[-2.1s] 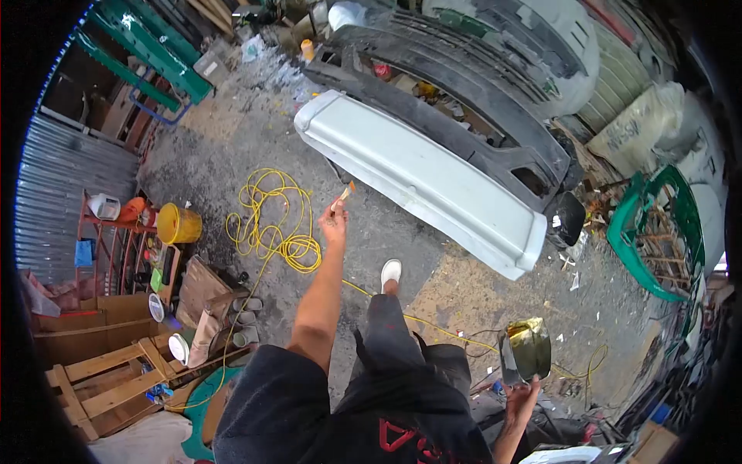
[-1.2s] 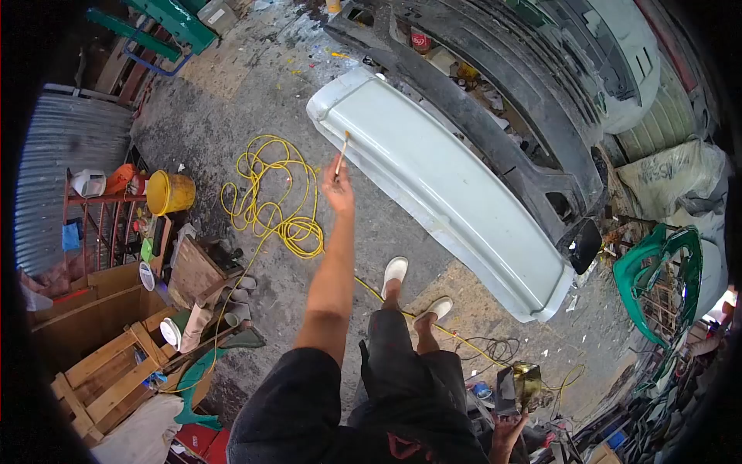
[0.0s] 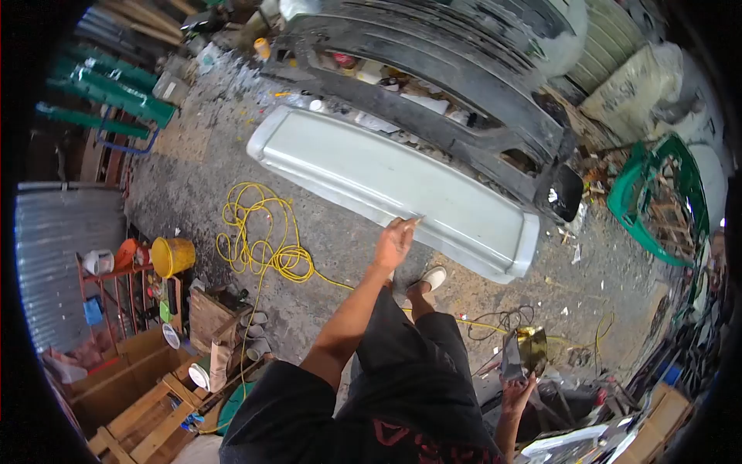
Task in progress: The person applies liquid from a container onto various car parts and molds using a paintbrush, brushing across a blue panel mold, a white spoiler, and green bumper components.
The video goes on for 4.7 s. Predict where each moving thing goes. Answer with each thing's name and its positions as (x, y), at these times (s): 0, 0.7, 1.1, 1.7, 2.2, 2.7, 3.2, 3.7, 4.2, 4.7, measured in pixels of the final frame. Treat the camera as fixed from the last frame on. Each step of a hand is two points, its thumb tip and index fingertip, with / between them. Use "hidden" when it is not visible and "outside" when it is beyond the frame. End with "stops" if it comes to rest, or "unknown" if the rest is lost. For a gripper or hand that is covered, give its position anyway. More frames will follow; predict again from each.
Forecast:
small paintbrush with orange bristles: (413, 220) (474, 233) (391, 184) (314, 135) (497, 223) (521, 213) (518, 241) (415, 176) (329, 125) (444, 218)
cut plastic container of amber liquid: (524, 353) (546, 341) (541, 338) (510, 325) (505, 349) (515, 353) (511, 352) (491, 335) (473, 281) (454, 239)
left hand: (411, 227)/(414, 220) (476, 237)/(476, 238) (389, 176)/(389, 178) (319, 138)/(316, 141) (497, 222)/(499, 219) (515, 217)/(520, 215) (512, 246)/(516, 246) (416, 169)/(413, 171) (321, 121)/(324, 121) (443, 222)/(445, 220)
right hand: (536, 377)/(528, 370) (555, 368)/(548, 357) (550, 366)/(544, 355) (516, 359)/(508, 347) (505, 382)/(504, 376) (516, 383)/(521, 379) (512, 383)/(516, 379) (490, 369)/(496, 364) (480, 316)/(493, 318) (453, 260)/(478, 270)

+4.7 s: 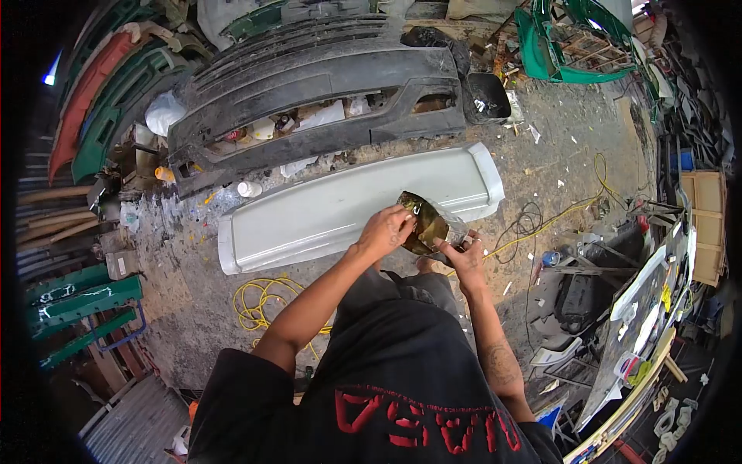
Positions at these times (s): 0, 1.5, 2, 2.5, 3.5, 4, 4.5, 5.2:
small paintbrush with orange bristles: (409, 215) (289, 224) (340, 206) (272, 224) (268, 227) (261, 226) (232, 245) (277, 254)
cut plastic container of amber liquid: (429, 225) (469, 239) (461, 234) (458, 237) (429, 229) (429, 230) (440, 227) (471, 217)
left hand: (410, 219)/(411, 215) (284, 220)/(287, 224) (347, 208)/(347, 212) (280, 225)/(279, 226) (264, 222)/(267, 225) (267, 227)/(268, 227) (238, 244)/(241, 246) (285, 252)/(283, 245)
right hand: (439, 243)/(464, 231) (496, 260)/(503, 254) (490, 254)/(496, 246) (487, 257)/(494, 248) (461, 244)/(470, 232) (459, 245)/(470, 233) (471, 241)/(480, 228) (505, 225)/(508, 211)

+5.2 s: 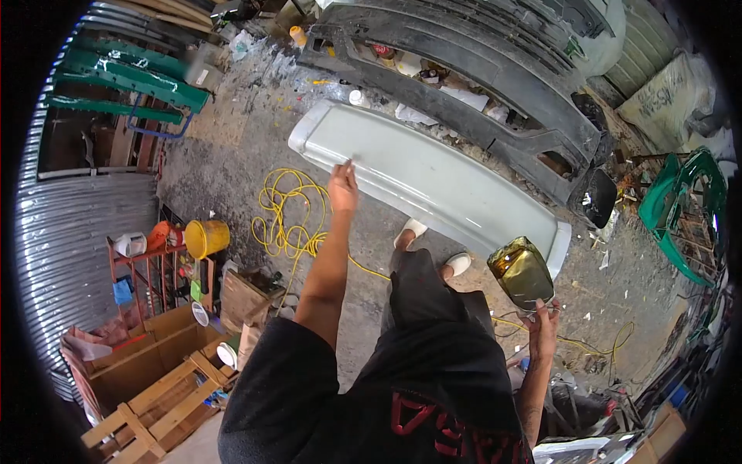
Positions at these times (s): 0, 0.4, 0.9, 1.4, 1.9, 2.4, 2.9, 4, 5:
small paintbrush with orange bristles: (348, 164) (443, 219) (321, 163) (359, 179) (468, 235) (517, 266) (541, 275) (479, 400) (512, 313)
cut plastic container of amber liquid: (522, 274) (528, 281) (516, 279) (524, 306) (574, 339) (594, 328) (605, 293) (605, 212) (603, 207)
left hand: (357, 168)/(359, 161) (444, 228)/(446, 215) (322, 165)/(321, 158) (362, 186)/(362, 177) (471, 244)/(471, 231) (516, 272)/(518, 263) (539, 281)/(540, 273) (470, 397)/(474, 400) (509, 316)/(508, 316)
right hand: (542, 304)/(551, 296) (549, 307)/(558, 299) (536, 307)/(547, 298) (535, 343)/(536, 336) (581, 369)/(584, 362) (606, 353)/(609, 343) (621, 316)/(623, 306) (622, 222)/(622, 210) (622, 216)/(621, 202)

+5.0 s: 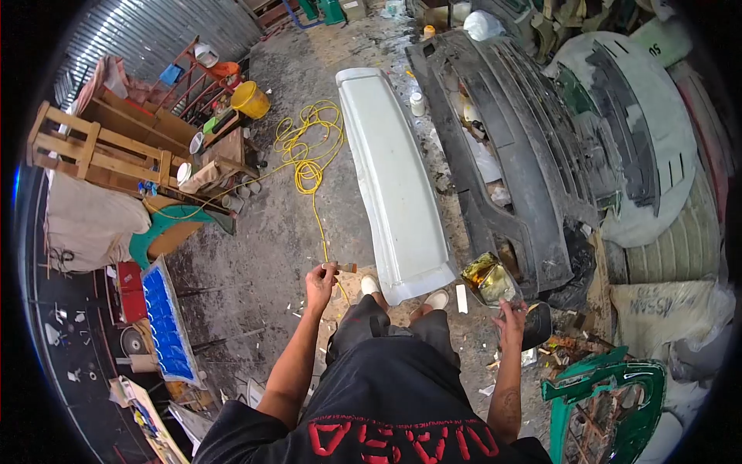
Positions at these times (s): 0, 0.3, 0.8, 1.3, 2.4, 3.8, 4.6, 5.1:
small paintbrush with orange bristles: (339, 268) (320, 262) (263, 246) (246, 197) (361, 100) (414, 445) outside outside
cut plastic container of amber liquid: (492, 281) (484, 279) (384, 254) (314, 224) (343, 209) (361, 447) outside outside
left hand: (333, 263)/(336, 270) (314, 256)/(319, 264) (260, 240)/(265, 249) (235, 197)/(241, 196) (359, 86)/(364, 93) (426, 445)/(424, 443) outside outside
right hand: (502, 302)/(517, 299) (496, 302)/(513, 300) (388, 282)/(417, 283) (311, 236)/(346, 245) (323, 217)/(336, 237) (339, 449)/(335, 449) outside outside

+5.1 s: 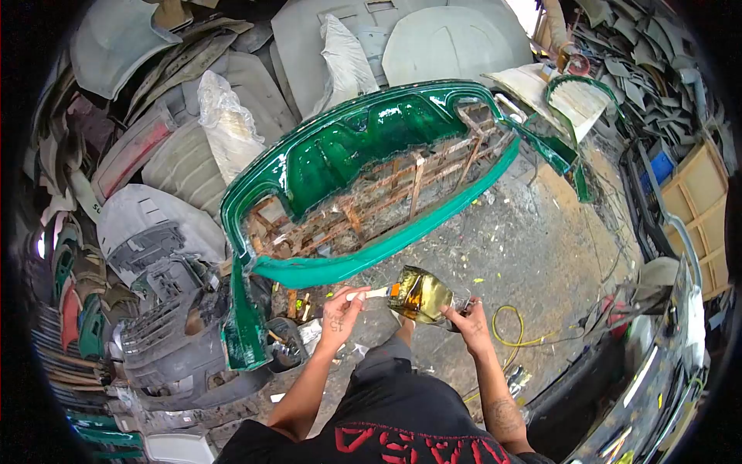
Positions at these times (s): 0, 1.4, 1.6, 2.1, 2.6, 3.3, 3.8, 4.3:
small paintbrush with orange bristles: (376, 293) (394, 124) (382, 135) (380, 130) (357, 140) (347, 132) (347, 136) (336, 132)
cut plastic container of amber liquid: (422, 296) (412, 115) (404, 115) (404, 113) (430, 107) (438, 109) (434, 110) (429, 113)
left hand: (363, 295)/(368, 290) (394, 123)/(391, 125) (380, 135)/(378, 137) (373, 137)/(371, 137) (356, 145)/(353, 146) (348, 136)/(346, 137) (348, 140)/(343, 140) (340, 138)/(336, 137)
right hand: (445, 308)/(462, 299) (426, 109)/(428, 109) (420, 108)/(423, 108) (417, 103)/(424, 106) (447, 94)/(449, 102) (452, 92)/(453, 102) (446, 90)/(447, 100) (440, 92)/(442, 102)

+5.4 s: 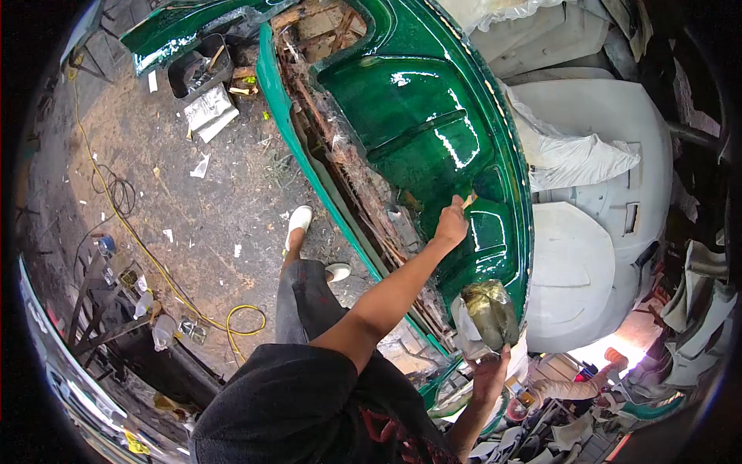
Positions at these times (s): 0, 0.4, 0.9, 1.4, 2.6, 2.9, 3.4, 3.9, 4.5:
small paintbrush with orange bristles: (466, 203) (460, 197) (460, 183) (462, 190) (485, 213) (482, 234) (510, 316) (470, 287) (469, 287)
cut plastic container of amber liquid: (486, 318) (498, 317) (490, 306) (493, 300) (498, 351) (493, 340) (503, 319) stops
left hand: (460, 216)/(460, 204) (459, 214)/(453, 204) (460, 206)/(455, 195) (461, 205)/(456, 199) (482, 218)/(482, 214) (476, 245)/(474, 240) (512, 316)/(514, 308) (469, 286)/(467, 280) (454, 300)/(456, 291)
right hand: (510, 351)/(498, 337) (525, 350)/(517, 332) (519, 333)/(508, 318) (521, 325)/(511, 313) (514, 380)/(505, 364) (507, 369)/(505, 354) (502, 335)/(507, 324) (502, 336)/(501, 324) (498, 335)/(492, 321)

